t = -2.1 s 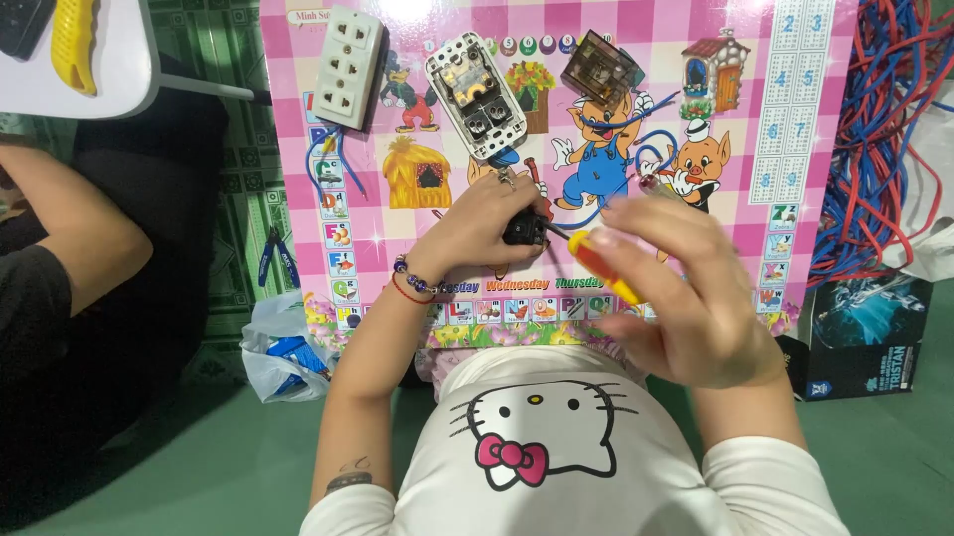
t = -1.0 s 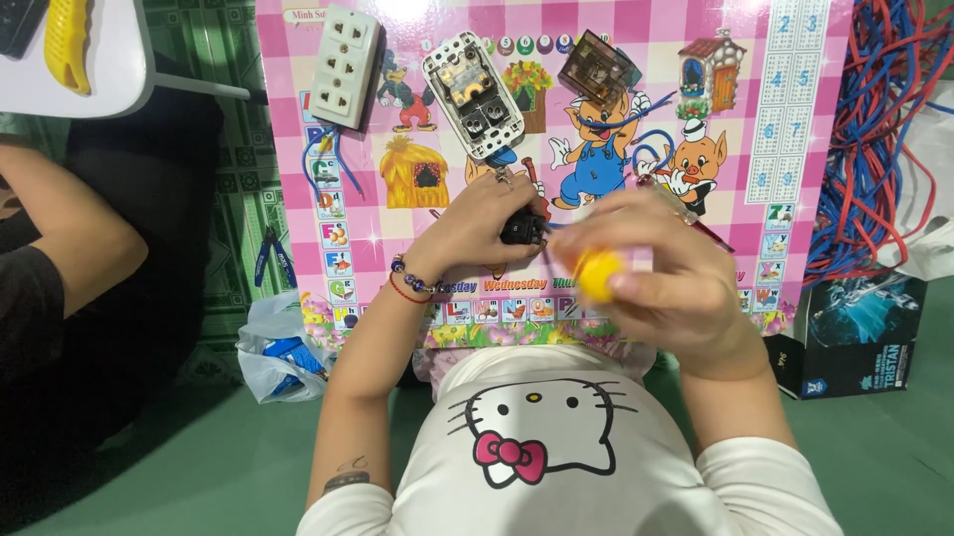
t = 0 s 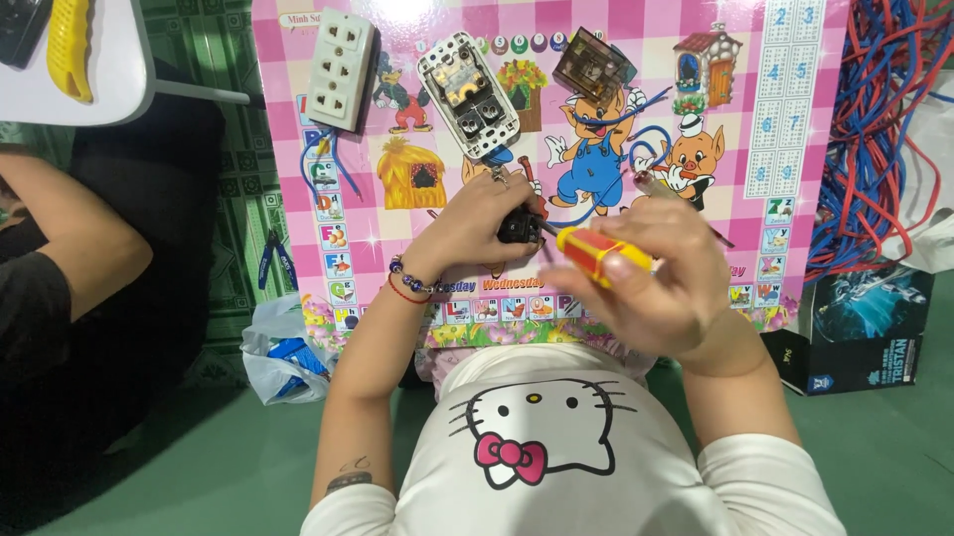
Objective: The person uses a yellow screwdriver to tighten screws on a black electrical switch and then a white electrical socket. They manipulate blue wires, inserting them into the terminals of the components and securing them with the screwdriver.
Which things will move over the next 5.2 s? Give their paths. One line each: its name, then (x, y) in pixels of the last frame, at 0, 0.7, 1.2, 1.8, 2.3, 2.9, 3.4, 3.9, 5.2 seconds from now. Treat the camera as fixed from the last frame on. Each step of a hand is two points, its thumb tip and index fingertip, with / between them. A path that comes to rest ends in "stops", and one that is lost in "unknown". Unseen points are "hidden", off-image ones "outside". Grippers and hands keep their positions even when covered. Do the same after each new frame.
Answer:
yellow and red screwdriver: (590, 250) (578, 278) (574, 264) (590, 263) (591, 256) (589, 277) (579, 266) (597, 262) (601, 263)
right hand: (554, 267)/(608, 258) (586, 305)/(582, 302) (595, 297)/(592, 288) (581, 277)/(602, 276) (572, 278)/(599, 268) (606, 303)/(597, 309) (570, 282)/(589, 296) (569, 273)/(631, 277) (583, 279)/(639, 286)

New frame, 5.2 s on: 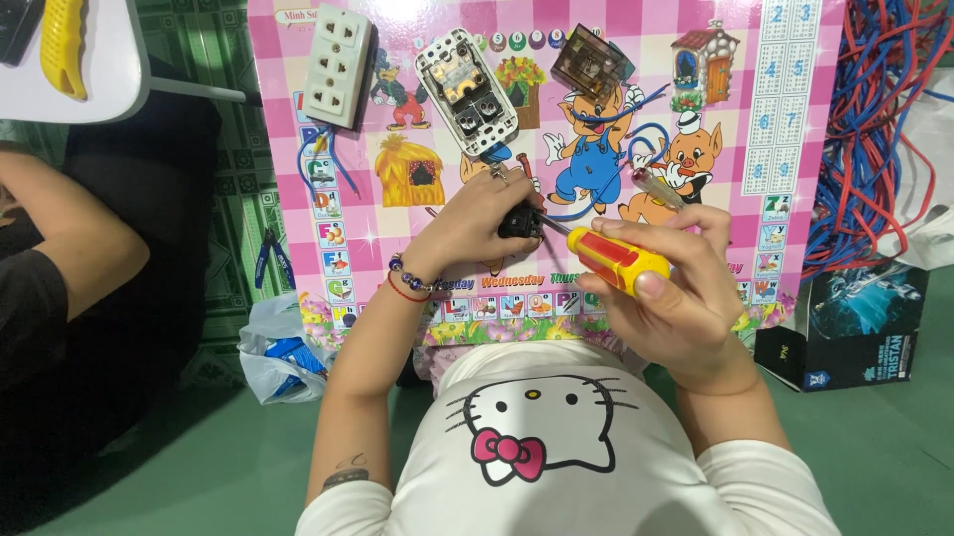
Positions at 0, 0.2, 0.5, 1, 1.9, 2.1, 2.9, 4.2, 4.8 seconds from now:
yellow and red screwdriver: (602, 256) (598, 278) (622, 240) (830, 130) (746, 122) stops
blue wire piece: (622, 112) (622, 112) (622, 112) (622, 112) (608, 118) (603, 116) (558, 235) (552, 226) (549, 224)
right hand: (584, 273)/(642, 278) (579, 324)/(649, 263) (604, 267)/(576, 239) (774, 137)/(820, 101) (593, 126)/(599, 106) (598, 118)/(604, 111) (567, 237)/(563, 233) (562, 226)/(552, 226) (557, 224)/(548, 227)

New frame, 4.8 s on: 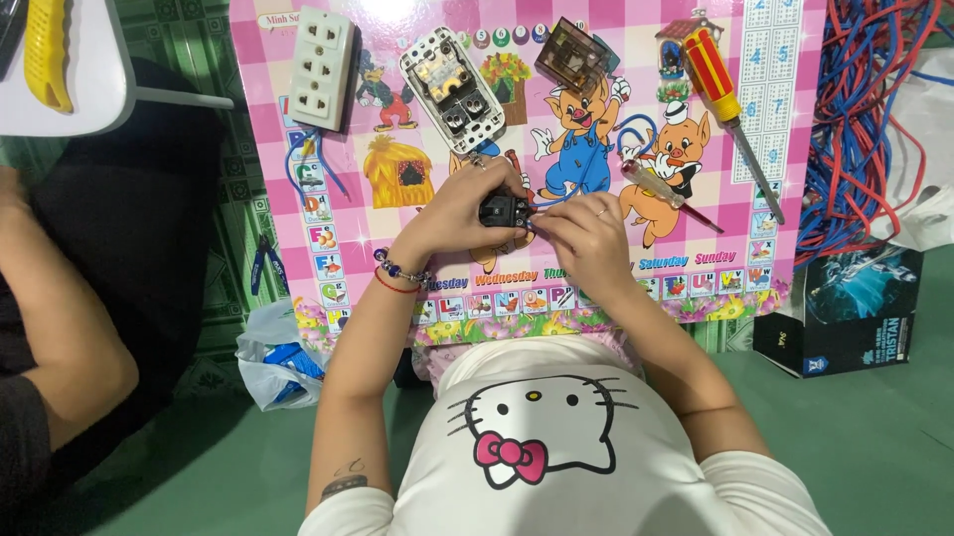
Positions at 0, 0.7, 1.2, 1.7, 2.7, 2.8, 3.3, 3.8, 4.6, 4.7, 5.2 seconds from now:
yellow and red screwdriver: (729, 112) (723, 103) (829, 110) (627, 176) (570, 271) (573, 242) (569, 225) (558, 246) (543, 253) (551, 253) (560, 243)
blue wire piece: (537, 220) (564, 203) (566, 202) (561, 208) (563, 203) (563, 203) (563, 202) (552, 216) (551, 217) (553, 215) (562, 204)
blue wire piece: (574, 189) (568, 193) (569, 191) (561, 196) (567, 192) (567, 193) (565, 193) (546, 203) (547, 205) (564, 195) (565, 194)
right hand: (546, 220)/(537, 224) (693, 110)/(738, 60) (871, 104)/(872, 61) (608, 187)/(702, 143) (575, 294)/(583, 285) (544, 256)/(590, 250) (545, 284)/(596, 225) (573, 289)/(568, 261) (559, 291)/(566, 264) (547, 274)/(572, 261) (534, 249)/(585, 249)

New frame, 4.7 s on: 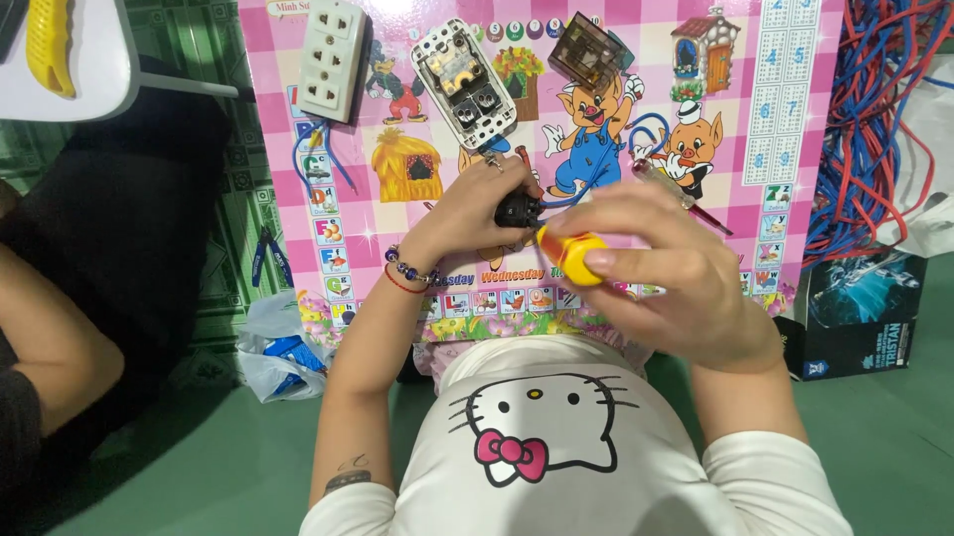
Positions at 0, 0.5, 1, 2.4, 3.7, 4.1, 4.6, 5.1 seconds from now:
yellow and red screwdriver: (572, 253) (581, 243) (563, 265) (555, 268) (573, 264) (655, 235) (884, 162) (828, 169)
black electrical switch: (517, 210) (516, 210) (516, 209) (509, 214) (509, 215) (511, 217) (514, 213) (546, 213)
blue wire piece: (562, 213) (571, 203) (570, 200) (570, 205) (570, 204) (568, 206) (568, 205) (576, 198)
left hand: (531, 233)/(534, 198) (531, 234)/(533, 199) (535, 234)/(535, 197) (527, 232)/(531, 198) (526, 236)/(530, 199) (528, 237)/(531, 201) (533, 232)/(539, 200) (556, 222)/(552, 216)
right hand: (564, 274)/(595, 262) (550, 249)/(608, 250) (543, 312)/(585, 291) (556, 287)/(572, 291) (563, 298)/(620, 286) (805, 275)/(648, 228) outside (921, 162)/(887, 134)

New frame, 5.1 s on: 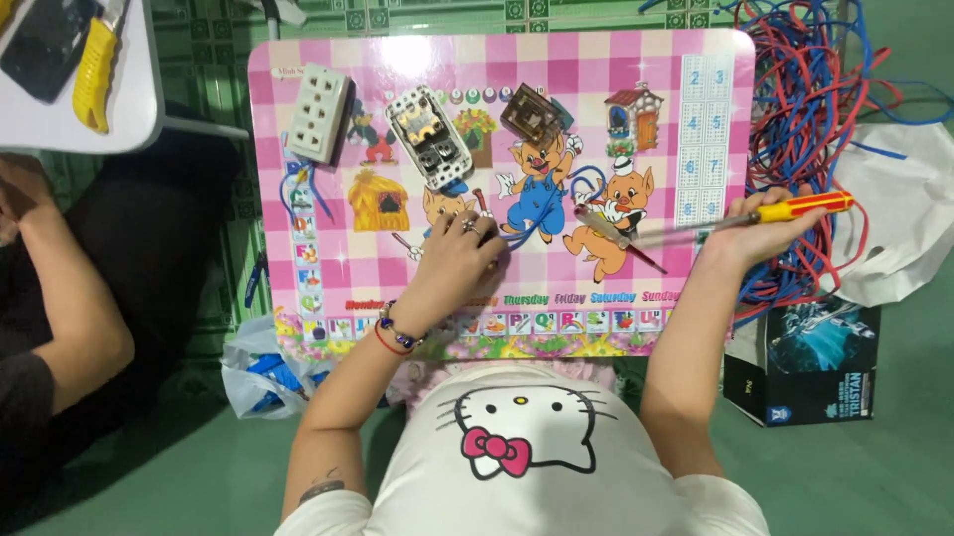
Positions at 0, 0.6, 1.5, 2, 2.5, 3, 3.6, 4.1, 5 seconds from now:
yellow and red screwdriver: (753, 217) (749, 201) (778, 184) (753, 177) (701, 198) (646, 157) stops
black electrical switch: (489, 243) (484, 237) (397, 242) (386, 234) (385, 197) (382, 217) stops
open white socket with exposed terminals: (428, 138) (428, 138) (428, 138) (428, 138) (428, 138) (438, 145) (503, 301) (528, 287) (509, 262)
blue wire piece: (528, 234) (530, 237) (473, 272) (465, 260) (457, 254) (449, 248) stops
blue wire piece: (529, 226) (530, 228) (473, 262) (470, 253) (461, 246) (453, 240) stops
left hand: (503, 253)/(499, 247) (505, 252)/(505, 251) (436, 273)/(426, 278) (421, 268)/(429, 263) (442, 240)/(423, 228) (462, 186)/(443, 86) (483, 353)/(529, 294) (501, 340)/(544, 299) (404, 269)/(414, 235)
right hand: (826, 213)/(800, 189) (815, 207)/(807, 181) (831, 181)/(846, 179) (822, 225)/(797, 188) (744, 219)/(752, 210) (656, 192)/(682, 180) (657, 194)/(674, 176) (654, 189)/(674, 173) (660, 188)/(678, 173)

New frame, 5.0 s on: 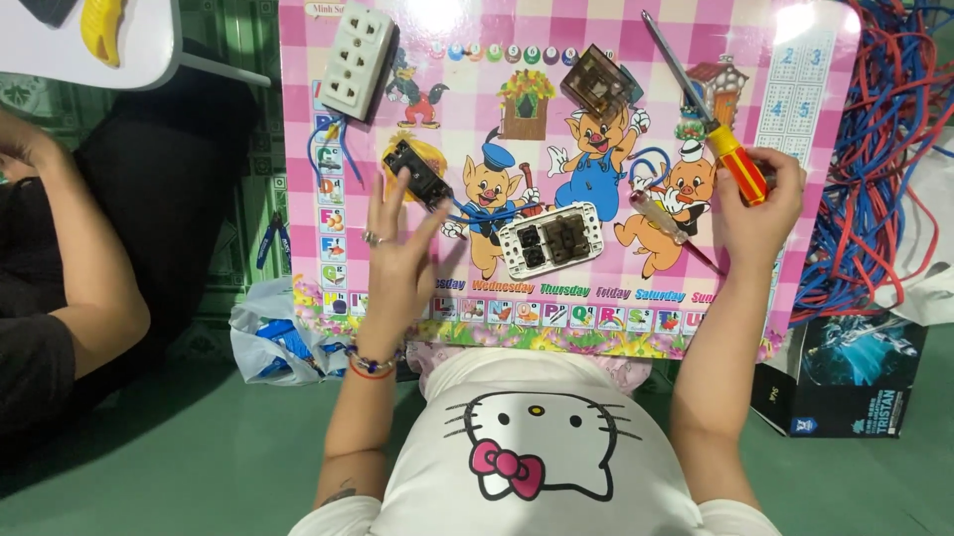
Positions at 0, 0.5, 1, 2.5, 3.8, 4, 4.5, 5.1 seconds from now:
yellow and red screwdriver: (717, 131) (715, 130) (712, 111) stops
black electrical switch: (416, 173) (411, 136) stops
open white socket with exposed terminals: (550, 240) (550, 240) (548, 225) (580, 218) (581, 234) stops
blue wire piece: (480, 222) (479, 185) stops
blue wire piece: (486, 214) (486, 178) stops
short curved blue wire: (638, 165) (638, 165) (638, 165) (645, 148) (659, 134) (674, 132) (581, 203) (578, 208)
left hand: (430, 236)/(448, 199) (495, 217)/(492, 178) (568, 275)/(529, 210) (591, 271)/(576, 160) (587, 227)/(597, 196) (579, 223)/(592, 195) stops
right hand: (725, 170)/(750, 154) (723, 169)/(750, 151) (720, 169)/(718, 170) (661, 134)/(658, 127) (669, 129)/(669, 119) (683, 127)/(686, 121) (593, 199)/(583, 197) (592, 199)/(580, 202)

